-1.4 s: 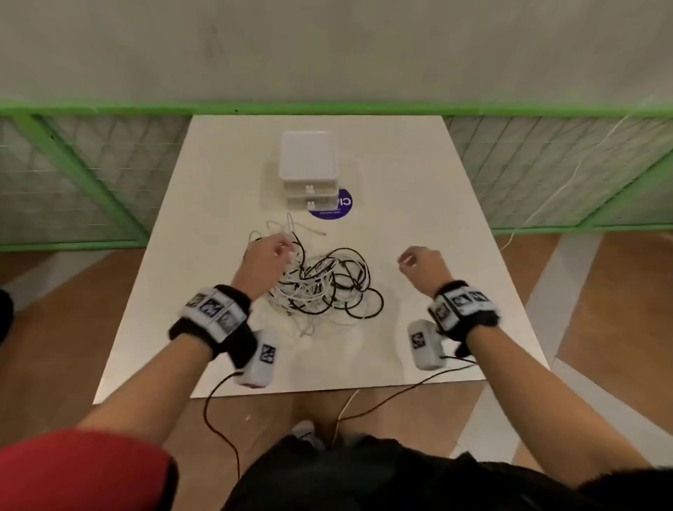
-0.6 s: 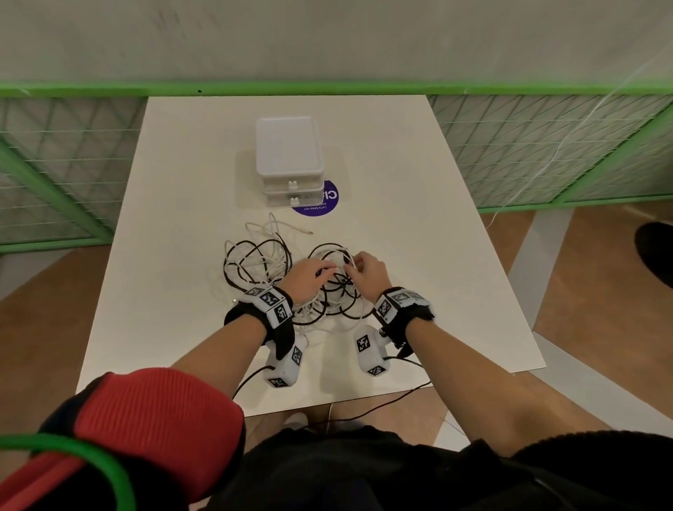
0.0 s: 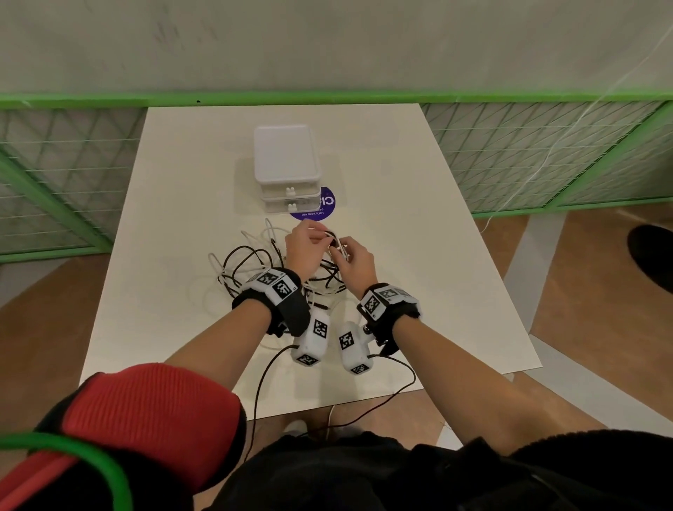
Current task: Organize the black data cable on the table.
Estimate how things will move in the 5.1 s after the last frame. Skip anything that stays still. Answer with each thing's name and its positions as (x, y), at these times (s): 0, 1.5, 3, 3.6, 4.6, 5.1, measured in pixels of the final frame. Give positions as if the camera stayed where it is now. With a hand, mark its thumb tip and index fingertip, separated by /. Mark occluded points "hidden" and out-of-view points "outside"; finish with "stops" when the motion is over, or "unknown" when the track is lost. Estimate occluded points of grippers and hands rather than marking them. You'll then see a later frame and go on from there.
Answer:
black data cable: (328, 263) (319, 237) (282, 222) (313, 275) (309, 274) (300, 262)
tangle of white cables: (289, 269) (300, 285) (306, 293) (301, 293) (298, 294) (295, 292)
left hand: (330, 238)/(324, 228) (289, 144)/(294, 136) (320, 232)/(329, 223) (304, 211)/(306, 215) (308, 218)/(303, 224) (288, 211)/(290, 220)
right hand: (332, 246)/(334, 249) (325, 253)/(323, 270) (324, 246)/(322, 254) (324, 250)/(324, 240) (318, 245)/(321, 250) (332, 242)/(333, 239)

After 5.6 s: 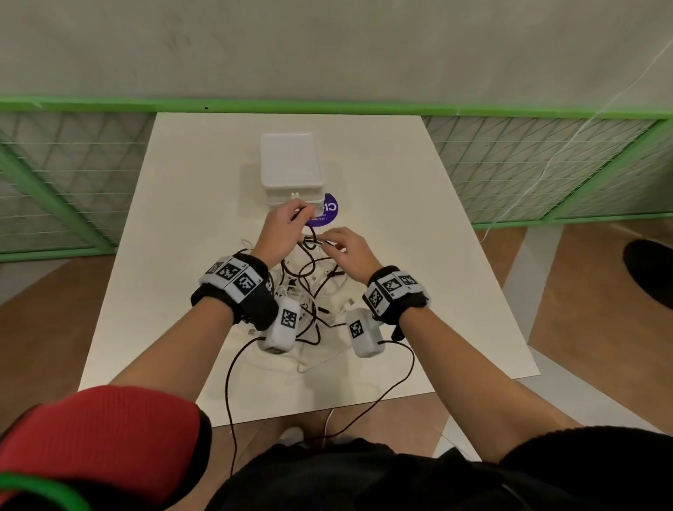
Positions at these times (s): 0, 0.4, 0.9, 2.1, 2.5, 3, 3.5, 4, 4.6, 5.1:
black data cable: (309, 263) (315, 266) (316, 259) (340, 226) (340, 283) (339, 217) (338, 286) (315, 231) (321, 274) (315, 241)
left hand: (312, 205)/(317, 213) (303, 207)/(305, 214) (303, 238)/(296, 244) (245, 127)/(251, 130) (347, 216)/(341, 220) (267, 150)/(268, 157) (339, 234)/(336, 228) (279, 168)/(276, 169) (324, 223)/(318, 217) (312, 179)/(310, 185)
right hand: (319, 244)/(315, 238) (342, 242)/(330, 235) (325, 226)/(320, 235) (368, 257)/(358, 260) (337, 234)/(332, 230) (344, 257)/(343, 269) (332, 253)/(335, 254) (330, 253)/(335, 256) (321, 259)/(327, 255) (345, 245)/(343, 242)

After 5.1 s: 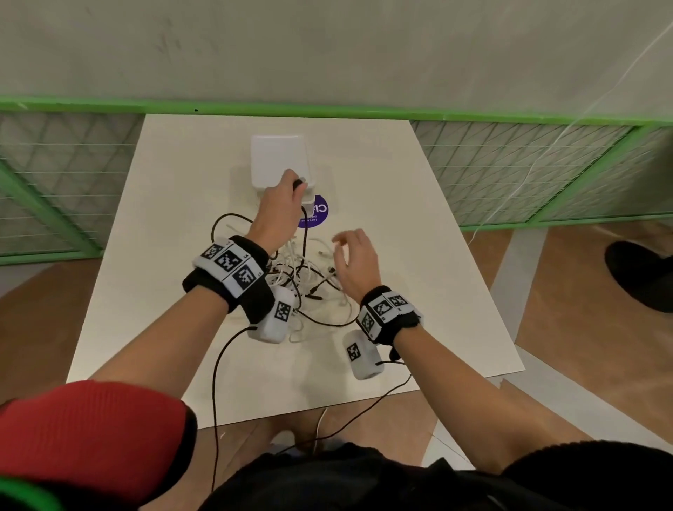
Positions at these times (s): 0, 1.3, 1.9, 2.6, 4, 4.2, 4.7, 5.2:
black data cable: (305, 240) (315, 235) (312, 266) (310, 221) (358, 179) (330, 225) (330, 246) (308, 373)
tangle of white cables: (305, 276) (305, 278) (310, 282) (310, 276) (318, 285) (328, 291) stops
left hand: (302, 180)/(300, 186) (298, 163)/(295, 166) (317, 225)/(323, 215) (277, 149)/(279, 156) (268, 83)/(275, 95) (307, 144)/(305, 151) (315, 182)/(315, 188) (265, 148)/(275, 160)
right hand: (335, 245)/(333, 242) (319, 251)/(318, 249) (319, 247)/(317, 243) (321, 264)/(319, 264) (332, 280)/(330, 279) (351, 261)/(340, 257) (328, 236)/(320, 247) (338, 391)/(341, 405)

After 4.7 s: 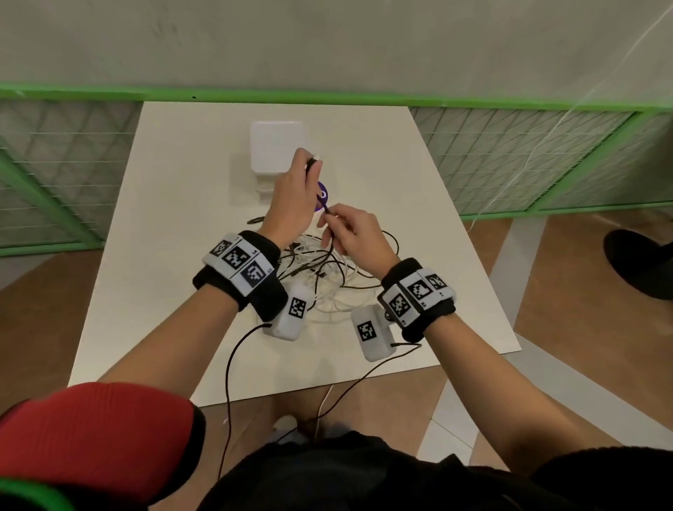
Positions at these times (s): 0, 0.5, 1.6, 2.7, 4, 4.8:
black data cable: (330, 227) (309, 346) (316, 229) (326, 288) (299, 325) (295, 363)
left hand: (314, 162)/(315, 169) (265, 124)/(275, 135) (279, 107)/(291, 128) (317, 135)/(328, 149) (234, 145)/(241, 153) (264, 146)/(271, 155)
right hand: (328, 217)/(320, 227) (339, 368)/(341, 380) (314, 239)/(310, 254) (322, 310)/(323, 305) (350, 355)/(338, 326) (356, 394)/(355, 387)

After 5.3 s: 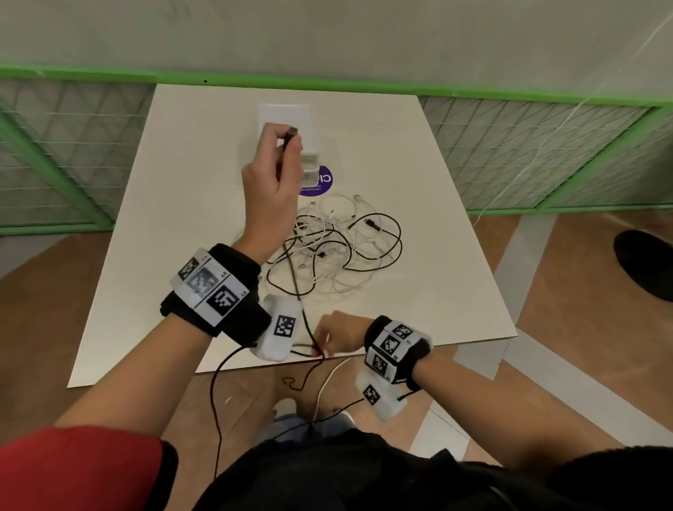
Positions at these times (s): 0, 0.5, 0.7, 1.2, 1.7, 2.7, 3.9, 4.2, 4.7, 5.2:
black data cable: (303, 314) (311, 334) (311, 326) (306, 320) (309, 329) (296, 294) (293, 295) (294, 291) (305, 317) (300, 290)
thin black data cable: (347, 244) (347, 244) (343, 233) (346, 226) (366, 164) (324, 183) (319, 198) (319, 191) (319, 224) (320, 193)
left hand: (294, 138)/(299, 145) (312, 158)/(317, 174) (309, 160)/(312, 176) (296, 160)/(303, 164) (322, 168)/(322, 169) (269, 69)/(285, 76) (304, 171)/(300, 173) (272, 154)/(274, 162) (314, 205)/(316, 201) (291, 132)/(292, 141)
right hand: (325, 344)/(317, 348) (383, 221)/(379, 221) (377, 229)/(376, 225) (358, 232)/(364, 233) (328, 186)/(330, 178) (329, 222)/(330, 228) (319, 219)/(320, 216) (330, 219)/(332, 221) (320, 218)/(318, 223) (330, 231)/(333, 243)

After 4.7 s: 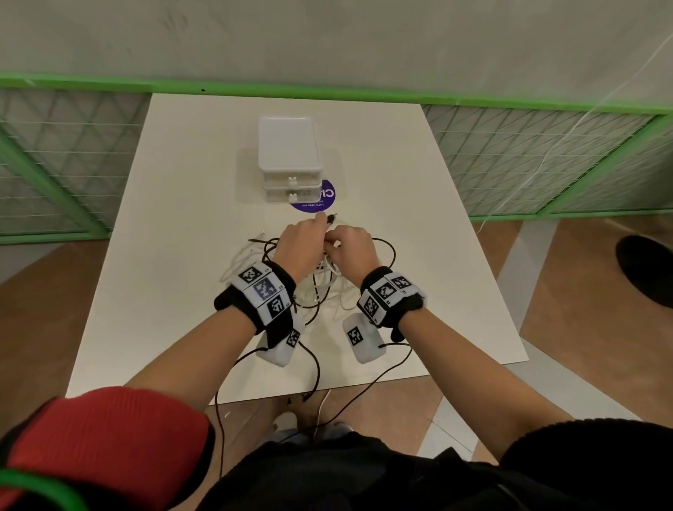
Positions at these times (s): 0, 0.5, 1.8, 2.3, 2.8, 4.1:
black data cable: (309, 348) (304, 323) (323, 316) (298, 323) (333, 331) (313, 314)
thin black data cable: (328, 269) (332, 238) (329, 241) (323, 238) (324, 275) (332, 235)
tangle of white cables: (324, 276) (321, 262) (319, 264) (313, 259) (327, 273) (330, 266)
left hand: (317, 229)/(320, 224) (295, 156)/(295, 164) (299, 166)/(306, 176) (270, 183)/(270, 177) (328, 233)/(329, 238) (292, 159)/(304, 174)
right hand: (324, 242)/(322, 247) (335, 255)/(337, 266) (325, 251)/(332, 257) (335, 244)/(338, 257) (339, 245)/(340, 255) (331, 243)/(332, 245)

